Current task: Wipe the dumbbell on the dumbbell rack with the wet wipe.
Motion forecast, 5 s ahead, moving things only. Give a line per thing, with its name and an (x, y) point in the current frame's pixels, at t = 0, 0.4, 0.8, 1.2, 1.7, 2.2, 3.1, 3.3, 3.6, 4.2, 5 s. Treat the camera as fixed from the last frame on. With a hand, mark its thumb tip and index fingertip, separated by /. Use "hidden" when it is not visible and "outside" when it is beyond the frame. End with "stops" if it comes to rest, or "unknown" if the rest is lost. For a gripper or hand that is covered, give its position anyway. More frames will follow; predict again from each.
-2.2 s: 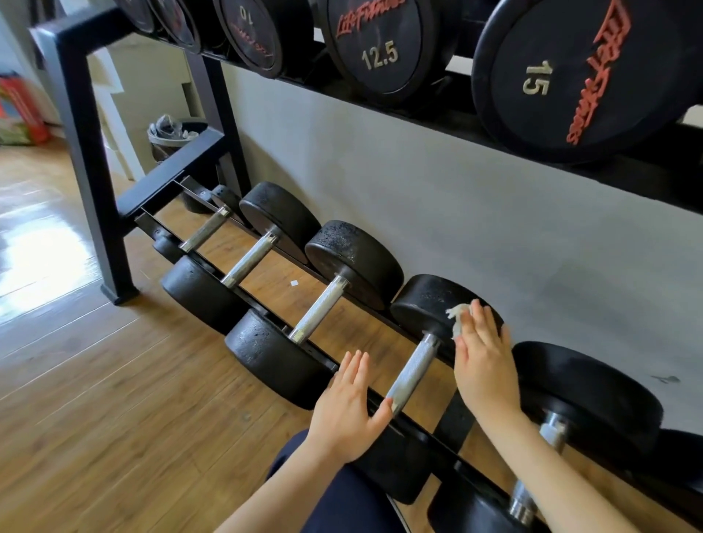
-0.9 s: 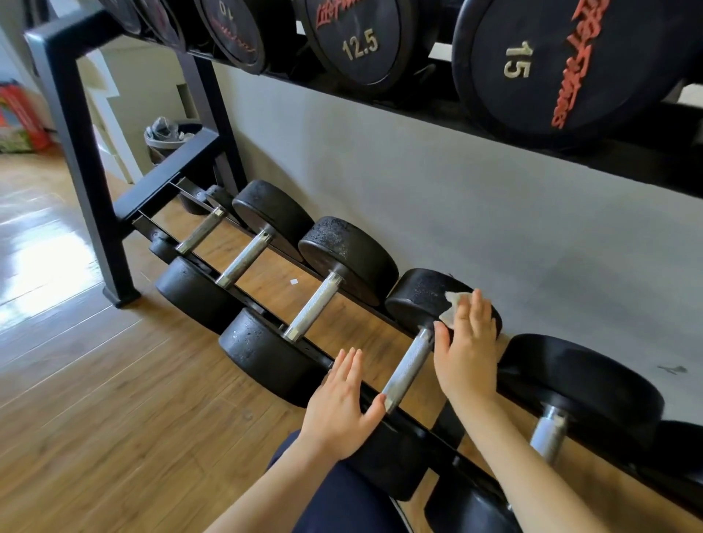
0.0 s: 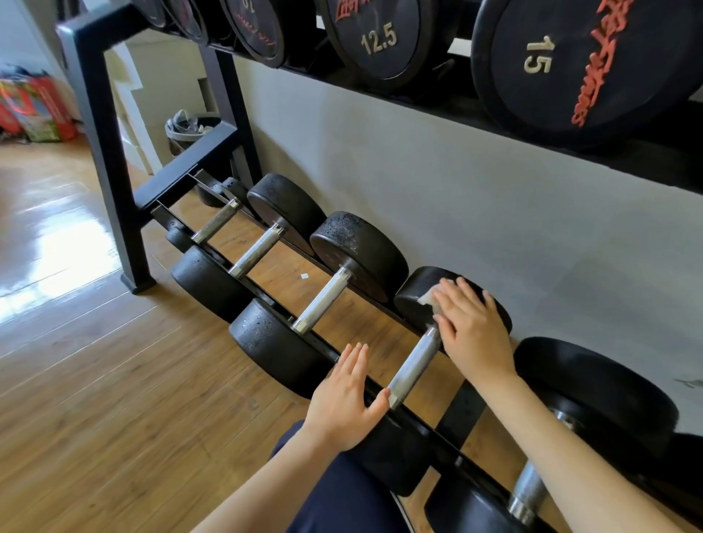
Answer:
white wet wipe: (429, 298) (427, 320) (409, 355) (409, 357) (391, 378) (393, 374) (396, 367) (409, 363) (417, 352) (396, 381) (430, 373)
left hand: (389, 381)/(366, 334) (386, 380)/(360, 336) (382, 379)/(350, 346) (381, 380)/(350, 347) (384, 384)/(353, 350) stops
right hand: (441, 314)/(439, 290) (446, 334)/(436, 307) (438, 378)/(416, 348) (442, 384)/(413, 347) (399, 380)/(396, 374) (401, 390)/(389, 381) (412, 364)/(401, 360) (423, 369)/(413, 355) (430, 356)/(424, 345) (410, 383)/(397, 371) (435, 341)/(428, 350)

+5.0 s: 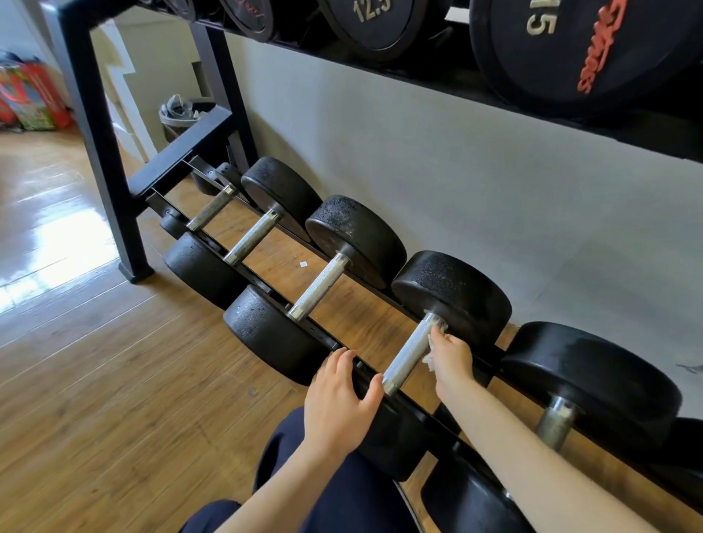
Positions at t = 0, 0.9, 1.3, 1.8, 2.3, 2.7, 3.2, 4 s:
white wet wipe: (428, 359) (429, 351) (424, 357) (411, 372) (420, 368) stops
left hand: (379, 365)/(352, 338) (379, 370)/(354, 339) (380, 368)/(354, 339) (379, 376)/(357, 343) (381, 375)/(359, 345) stops
right hand: (434, 327)/(426, 336) (436, 331)/(425, 344) (437, 339)/(438, 331) (411, 340)/(417, 348) (406, 337)/(411, 346) (403, 353)/(406, 354) (408, 354)/(411, 350) (409, 367)/(403, 349)

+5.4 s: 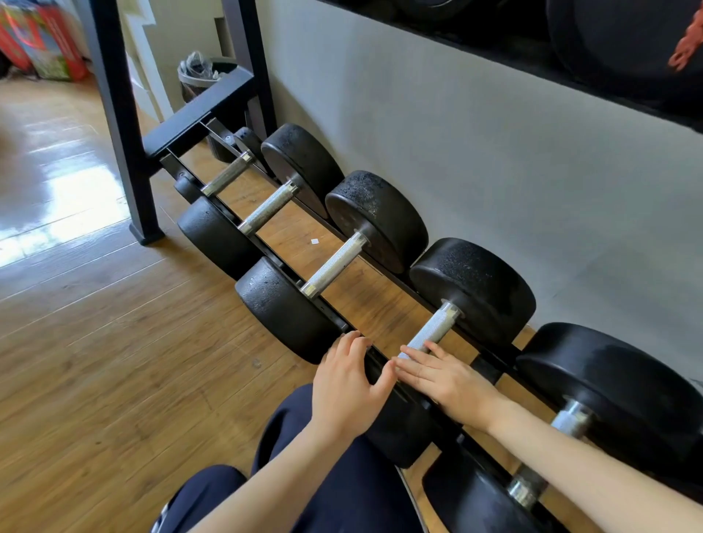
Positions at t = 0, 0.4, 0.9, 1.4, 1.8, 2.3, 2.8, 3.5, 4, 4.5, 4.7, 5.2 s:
white wet wipe: hidden hidden hidden (443, 307) (427, 324) (407, 345) (419, 327) (390, 360) (409, 335) (266, 301) (255, 293) hidden
left hand: (394, 361)/(373, 334) (395, 362)/(374, 335) (397, 361)/(374, 335) (396, 356)/(374, 334) (394, 359)/(373, 336) (397, 362)/(374, 337) (397, 361)/(372, 337) (395, 362)/(374, 341) (391, 354)/(372, 328) (293, 326)/(238, 276) (295, 325)/(239, 270) (290, 321)/(240, 272)
right hand: (425, 380)/(394, 361) (445, 364)/(410, 344) (473, 344)/(440, 326) (452, 365)/(451, 312) (462, 357)/(445, 315) (421, 353)/(405, 337) (442, 333)/(419, 318) (421, 373)/(391, 355) (427, 346)/(406, 327) (279, 303)/(267, 294) (261, 287)/(253, 282) (265, 306)/(243, 269)

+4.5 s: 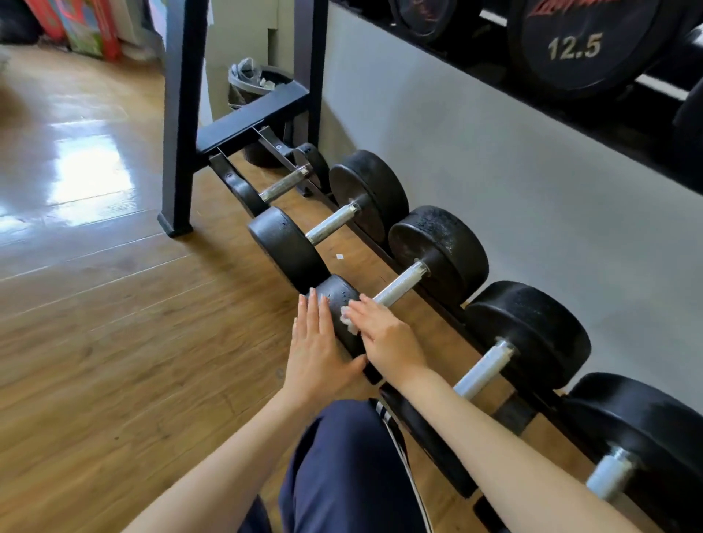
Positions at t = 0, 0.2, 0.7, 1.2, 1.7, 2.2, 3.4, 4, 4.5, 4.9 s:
white wet wipe: (348, 320) (334, 310) hidden hidden hidden hidden (353, 335) (359, 328) (346, 319) (340, 314)
left hand: (369, 346)/(318, 291) (367, 345)/(316, 285) (362, 341)/(315, 287) (362, 344)/(314, 288) (370, 348)/(305, 291) (369, 348)/(307, 290) (356, 340)/(313, 278) (355, 342)/(314, 279) (354, 342)/(314, 279) (354, 348)/(328, 271)
right hand: (363, 324)/(347, 313) (343, 306)/(330, 299) (342, 323)/(325, 285) (341, 326)/(337, 304) (317, 303)/(312, 279) (320, 315)/(314, 292) (375, 358)/(346, 317) (393, 354)/(350, 318) (375, 341)/(339, 317) (370, 340)/(336, 312)

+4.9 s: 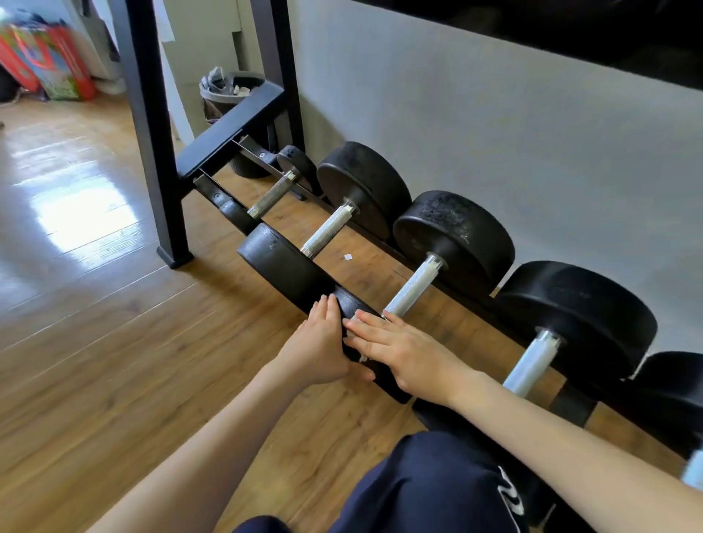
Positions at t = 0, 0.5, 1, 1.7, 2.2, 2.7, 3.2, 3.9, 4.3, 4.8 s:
white wet wipe: (353, 333) (473, 230) hidden hidden hidden hidden hidden hidden (475, 247) (465, 236)
left hand: (375, 371)/(331, 286) (420, 284)/(392, 240) (399, 282)/(377, 244) (383, 279)/(354, 248) (374, 288)/(343, 267) (372, 290)/(345, 269) stops
right hand: (391, 357)/(348, 333) (488, 240)/(475, 210) (428, 238)/(426, 206) (429, 232)/(432, 199) (413, 224)/(421, 193) (392, 216)/(406, 194) (421, 219)/(436, 192) (418, 224)/(429, 190) (458, 261)/(492, 225) (470, 263)/(464, 222)

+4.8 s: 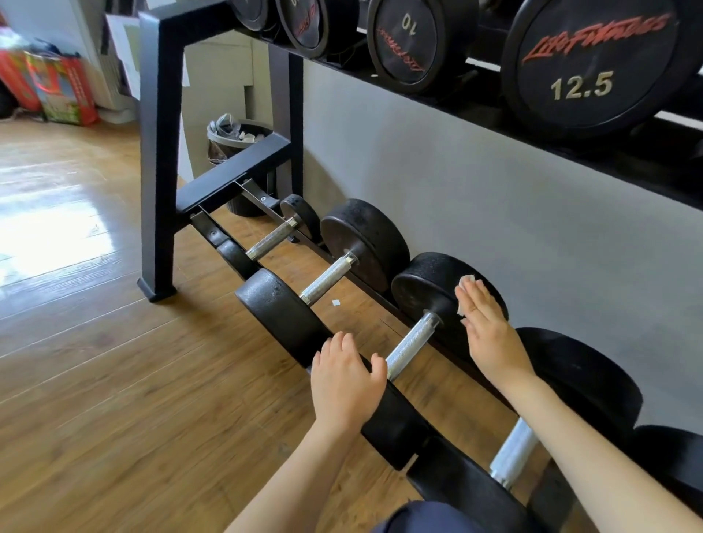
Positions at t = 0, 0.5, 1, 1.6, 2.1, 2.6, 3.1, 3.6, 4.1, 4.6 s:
white wet wipe: (464, 299) (420, 324) (378, 349) (389, 342) (385, 354) (386, 358) (387, 362) hidden hidden hidden
right hand: (467, 326)/(463, 286) (443, 322)/(422, 293) (408, 378)/(374, 348) (409, 356)/(391, 334) (428, 384)/(391, 352) (429, 375)/(400, 337) (420, 399)/(388, 360) (421, 366)/(402, 333) (374, 346)/(393, 358) (399, 382)/(375, 360)

